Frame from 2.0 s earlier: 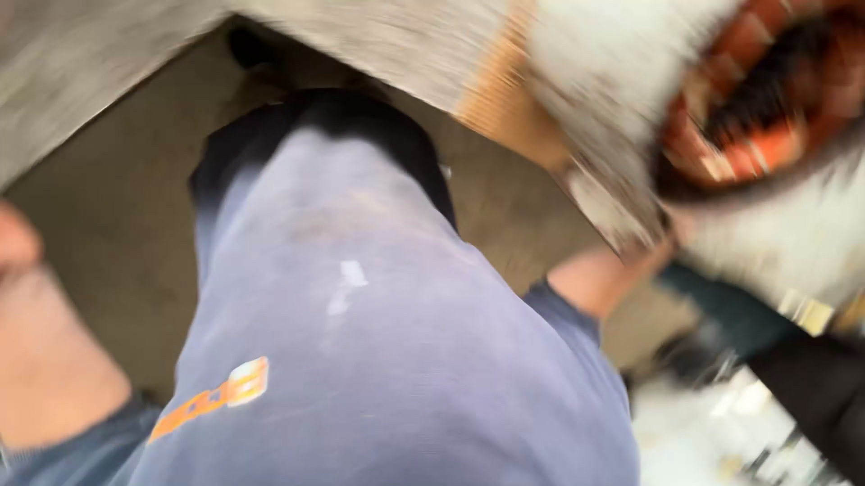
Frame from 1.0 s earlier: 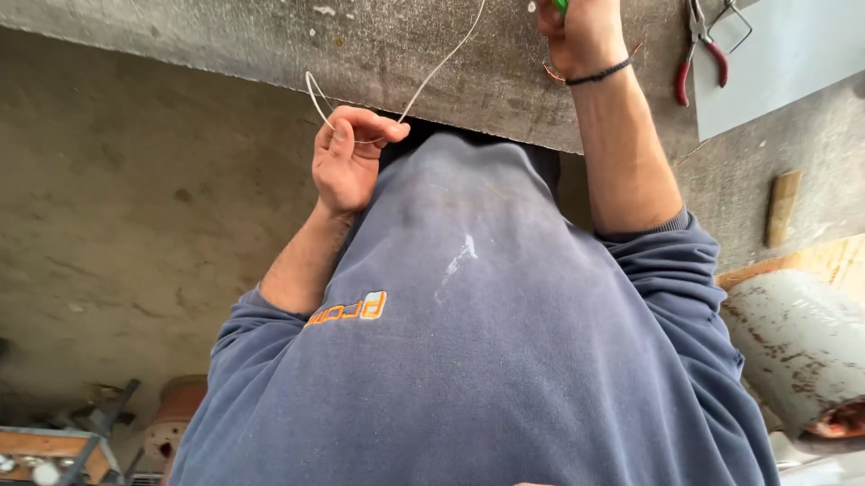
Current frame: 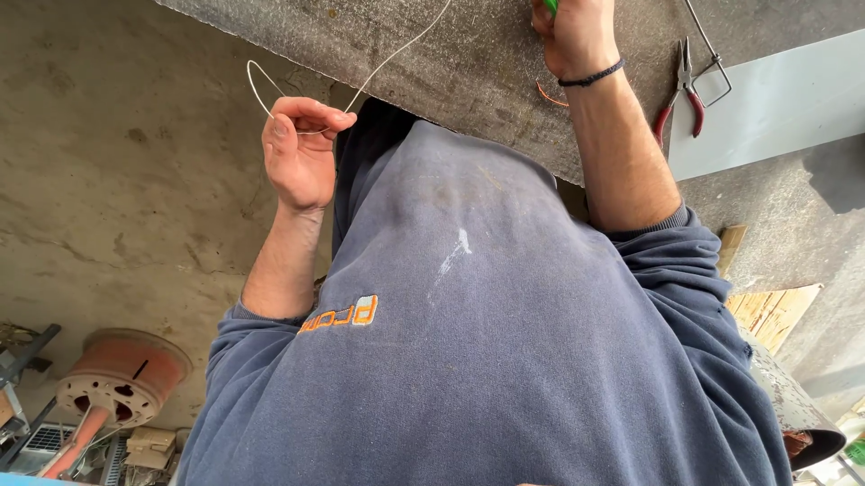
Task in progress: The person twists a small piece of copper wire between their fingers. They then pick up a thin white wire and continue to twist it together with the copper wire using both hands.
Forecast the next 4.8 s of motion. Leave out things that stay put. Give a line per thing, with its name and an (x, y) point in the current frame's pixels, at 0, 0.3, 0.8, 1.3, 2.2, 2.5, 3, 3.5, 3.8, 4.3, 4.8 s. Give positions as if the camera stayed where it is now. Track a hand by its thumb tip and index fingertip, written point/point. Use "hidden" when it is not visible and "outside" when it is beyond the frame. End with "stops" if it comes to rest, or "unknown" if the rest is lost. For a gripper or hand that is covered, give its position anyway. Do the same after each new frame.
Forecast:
thin white wire: (347, 109) (345, 106) (332, 104) (413, 79) (327, 118) (369, 181) (469, 250) (597, 329) (612, 327) (558, 281) (555, 296)
small copper wire piece: (549, 99) (549, 99) (549, 99) (549, 99) hidden hidden hidden hidden hidden (594, 320) (588, 331)
green-handled tool: (550, 5) (550, 5) (545, 15) (609, 60) hidden hidden hidden hidden hidden hidden hidden
left hand: (277, 118)/(317, 109) (274, 117)/(315, 106) (266, 116)/(309, 107) (470, 161)/(447, 148) (464, 202)/(503, 166) (499, 230)/(521, 220) (493, 283)/(500, 283) outside (619, 417)/(640, 431) (549, 286)/(560, 276) (552, 293)/(549, 290)
right hand: outside outside outside/(552, 12) (500, 112)/(484, 117) (496, 201)/(497, 201) (493, 227)/(507, 233) unknown

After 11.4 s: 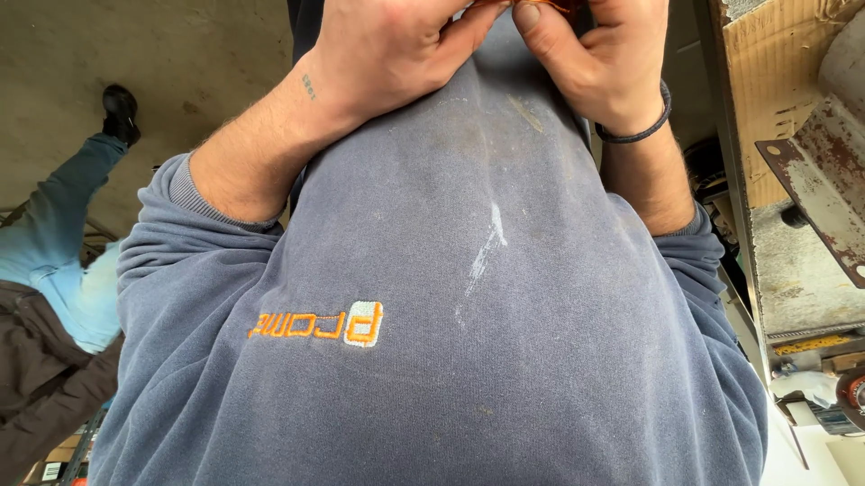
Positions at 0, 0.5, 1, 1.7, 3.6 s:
right hand: (534, 11)/(529, 8) outside (529, 4)/outside outside (518, 14)/(519, 10)

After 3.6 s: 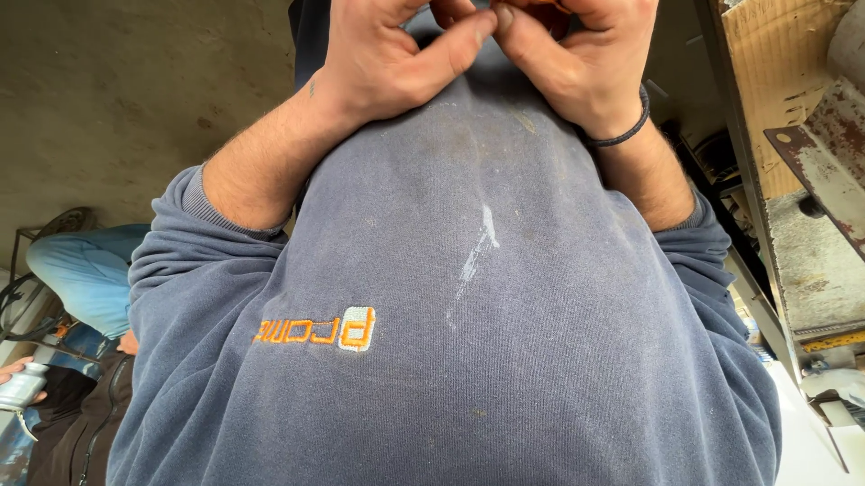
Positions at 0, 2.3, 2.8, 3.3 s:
left hand: (478, 17)/(474, 20) (469, 2)/(475, 15) unknown
right hand: (507, 14)/(508, 10) outside/(516, 18) (498, 5)/(509, 18) (489, 31)/(505, 28)

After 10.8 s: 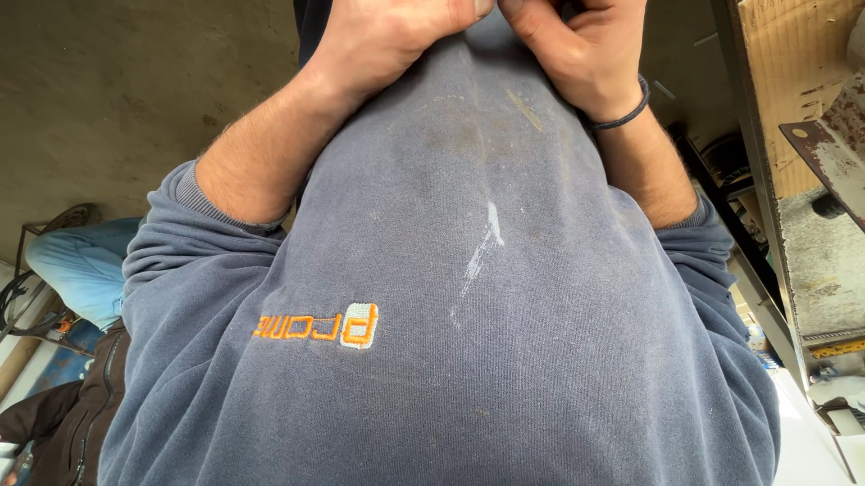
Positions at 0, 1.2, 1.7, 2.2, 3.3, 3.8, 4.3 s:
small copper wire piece: hidden (497, 9) hidden hidden hidden (525, 26) (525, 7)
left hand: (473, 0)/(471, 1) (479, 22)/(481, 17) (482, 14)/(484, 9) unknown
right hand: outside/(521, 21) (506, 20)/(511, 20) (510, 14)/(505, 19) (518, 20)/(512, 24) unknown

